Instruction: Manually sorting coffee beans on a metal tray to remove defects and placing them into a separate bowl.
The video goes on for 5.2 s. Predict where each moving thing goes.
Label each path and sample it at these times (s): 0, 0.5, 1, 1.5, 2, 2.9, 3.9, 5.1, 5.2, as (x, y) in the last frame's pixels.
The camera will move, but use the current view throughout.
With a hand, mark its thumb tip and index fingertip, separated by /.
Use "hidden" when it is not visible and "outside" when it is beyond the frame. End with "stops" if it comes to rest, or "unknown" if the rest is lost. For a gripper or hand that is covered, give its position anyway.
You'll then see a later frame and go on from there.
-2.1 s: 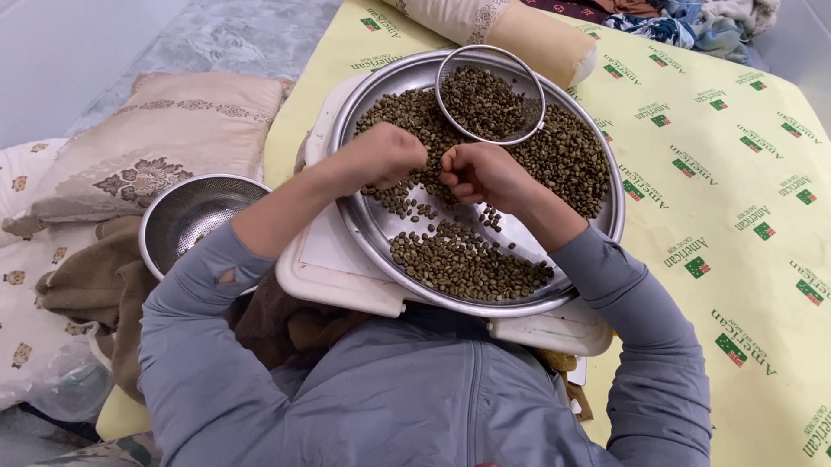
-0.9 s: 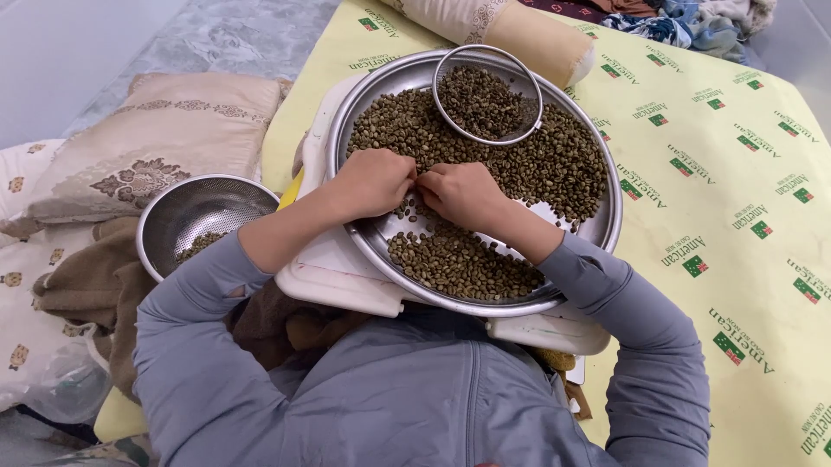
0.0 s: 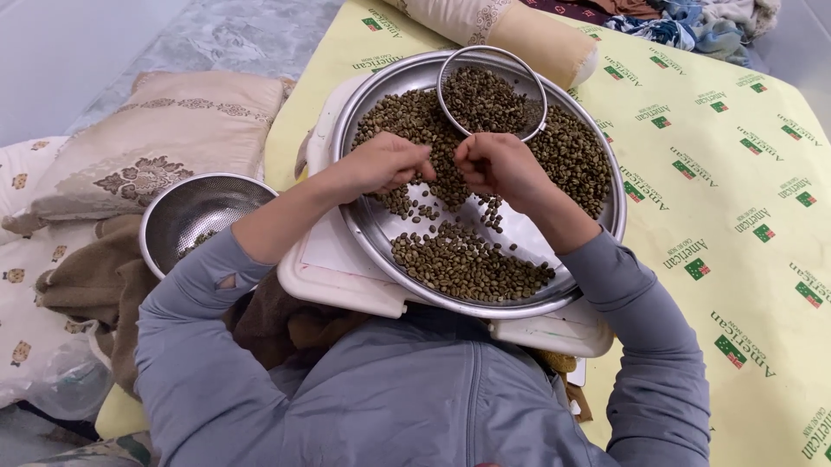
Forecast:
small bunch of coffee beans: (421, 208) (427, 205) (428, 204) (438, 204) (446, 205) (452, 209) stops
left hand: (426, 146)/(416, 176) (415, 196)/(418, 202) (419, 199)/(413, 199) (425, 181)/(424, 197) (433, 195)/(430, 200) (444, 188)/(438, 196) (436, 191)/(438, 198) (443, 184)/(446, 202) (445, 187)/(449, 203)
right hand: (470, 159)/(459, 159) (444, 204)/(439, 199) (441, 204)/(443, 199) (479, 159)/(469, 154) (461, 202)/(455, 197) (484, 157)/(481, 163) (474, 202)/(471, 197) (494, 172)/(483, 177) (484, 192)/(477, 188)

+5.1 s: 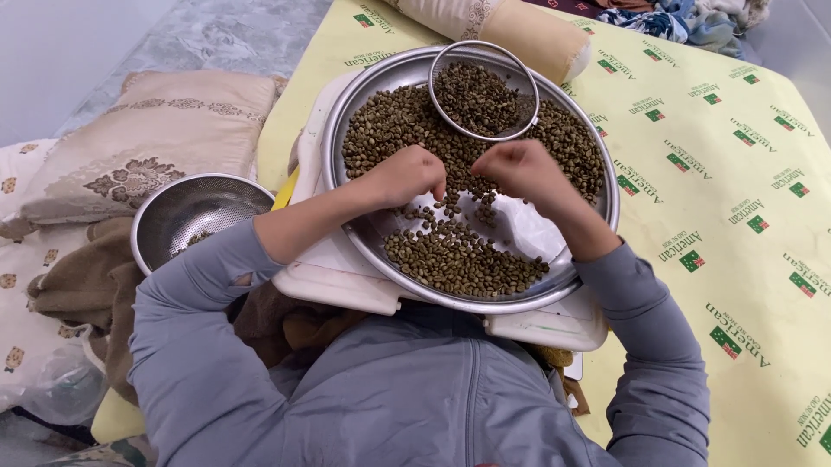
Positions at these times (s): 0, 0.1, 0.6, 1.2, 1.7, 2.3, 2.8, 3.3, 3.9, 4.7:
small bunch of coffee beans: (449, 206) (449, 206) (447, 200) (449, 203) (447, 204) (440, 209) (418, 212) (427, 220) (432, 232) hidden
left hand: (436, 180)/(439, 199) (438, 184)/(442, 199) (431, 184)/(439, 194) (427, 187)/(438, 197) (428, 189)/(444, 189) (421, 202)/(440, 203) (394, 204)/(414, 205) (393, 217)/(409, 217) (415, 202)/(419, 202) (393, 172)/(399, 167)
right hand: (486, 168)/(475, 172) (477, 188)/(470, 183) (465, 196)/(462, 189) (469, 198)/(464, 191) (499, 149)/(493, 156) (488, 168)/(478, 173) (469, 211)/(463, 206) (457, 214)/(433, 201) (474, 201)/(459, 196) (524, 223)/(507, 211)

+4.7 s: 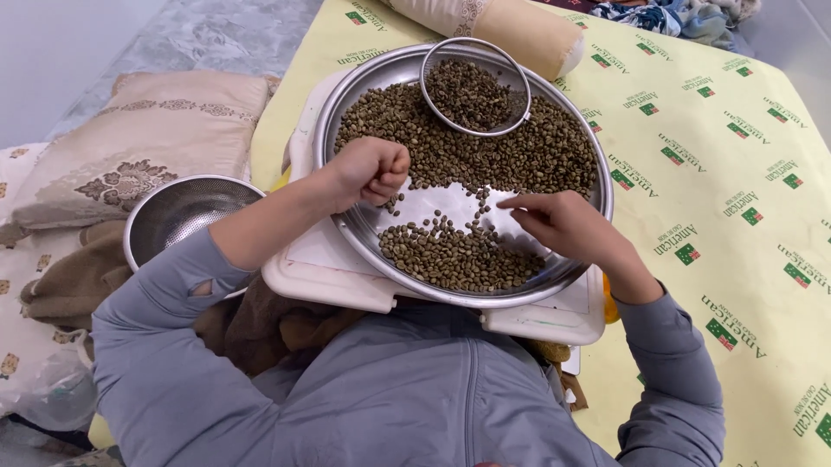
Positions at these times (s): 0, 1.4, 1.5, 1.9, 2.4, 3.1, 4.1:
left hand: (386, 171)/(393, 167) (431, 202)/(453, 196) (429, 193)/(451, 186) (437, 197)/(466, 187) (444, 198)/(470, 198) (451, 200)/(470, 211) (442, 212)/(453, 222)
right hand: (519, 221)/(502, 209) (519, 214)/(500, 197) (515, 207)/(491, 186) (514, 205)/(490, 191) (508, 202)/(494, 189) (527, 167)/(520, 167) (487, 209)/(485, 201)

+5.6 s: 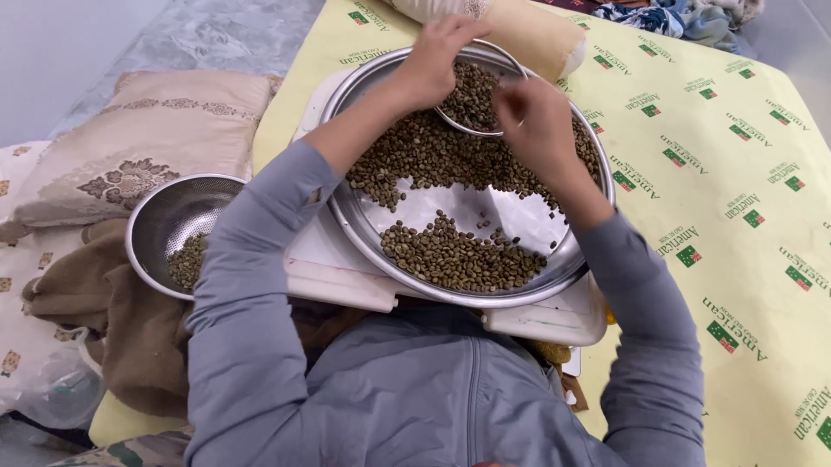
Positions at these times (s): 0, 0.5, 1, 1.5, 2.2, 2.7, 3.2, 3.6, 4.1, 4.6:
left hand: (444, 57)/(486, 26) (462, 166)/(473, 177) (458, 175)/(474, 183) (461, 172)/(471, 181) (454, 172)/(460, 180) (451, 165)/(458, 179) (449, 171)/(461, 183) (446, 184)/(448, 185) (466, 191)/(460, 181) (474, 183)/(463, 180)
right hand: (500, 103)/(499, 100) (494, 196)/(492, 192) (489, 191)/(484, 182) (492, 192)/(486, 184) (490, 190)/(481, 179) (492, 193)/(481, 184) (498, 193)/(486, 184) (499, 200)/(487, 190) (486, 200)/(482, 190) (482, 197)/(485, 188)

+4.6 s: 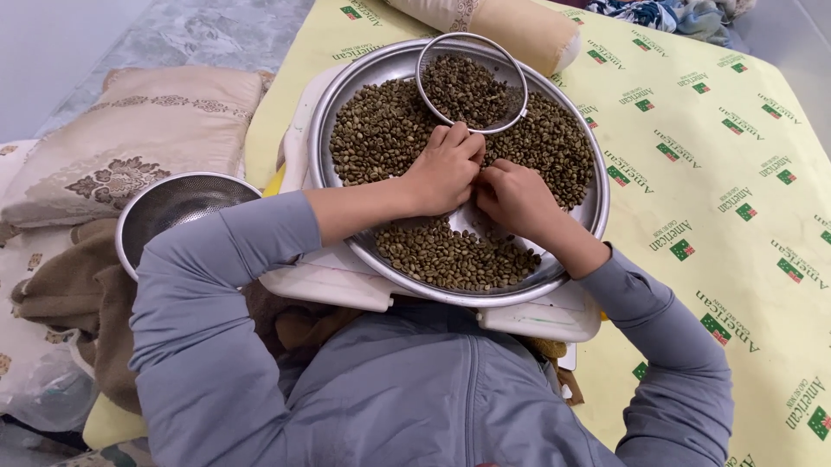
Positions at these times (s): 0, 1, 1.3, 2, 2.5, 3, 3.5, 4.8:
left hand: (471, 180)/(461, 176) (451, 83)/(446, 80) (460, 160)/(451, 164) (483, 170)/(469, 172) (464, 104)/(459, 102) (465, 120)/(457, 126) (479, 173)/(461, 175) (439, 135)/(447, 139)
right hand: (480, 194)/(482, 184) (489, 101)/(484, 100) (497, 188)/(492, 188) (481, 189)/(491, 187) (505, 105)/(508, 105) (494, 193)/(490, 187) (488, 192)/(496, 188) (495, 203)/(486, 194)

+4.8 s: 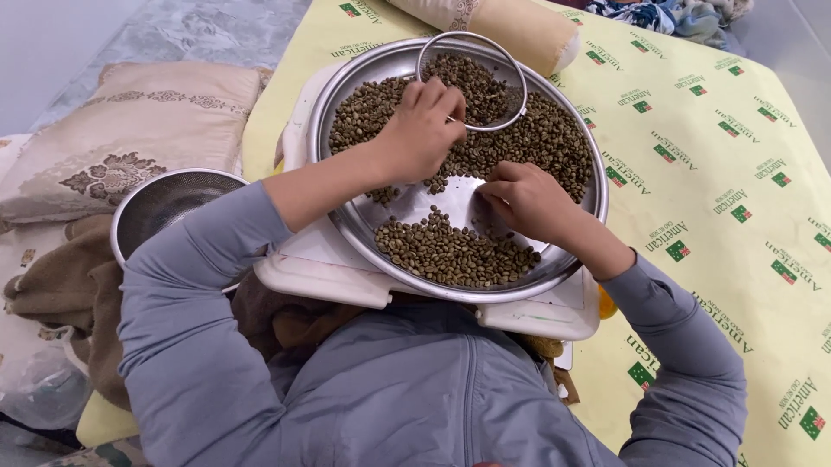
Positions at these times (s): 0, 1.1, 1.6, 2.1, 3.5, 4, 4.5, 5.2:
left hand: (439, 132)/(446, 136) (407, 124)/(417, 127) (338, 149)/(330, 135) (357, 181)/(360, 179) (370, 160)/(364, 169) (370, 169)/(366, 164) (351, 140)/(366, 159) (369, 178)/(375, 178)
right hand: (494, 201)/(485, 193) (504, 100)/(510, 107) (478, 84)/(480, 83) (395, 180)/(390, 181) (386, 196)/(391, 192) (404, 179)/(400, 172) (406, 181)/(395, 179) (404, 179)/(400, 170)

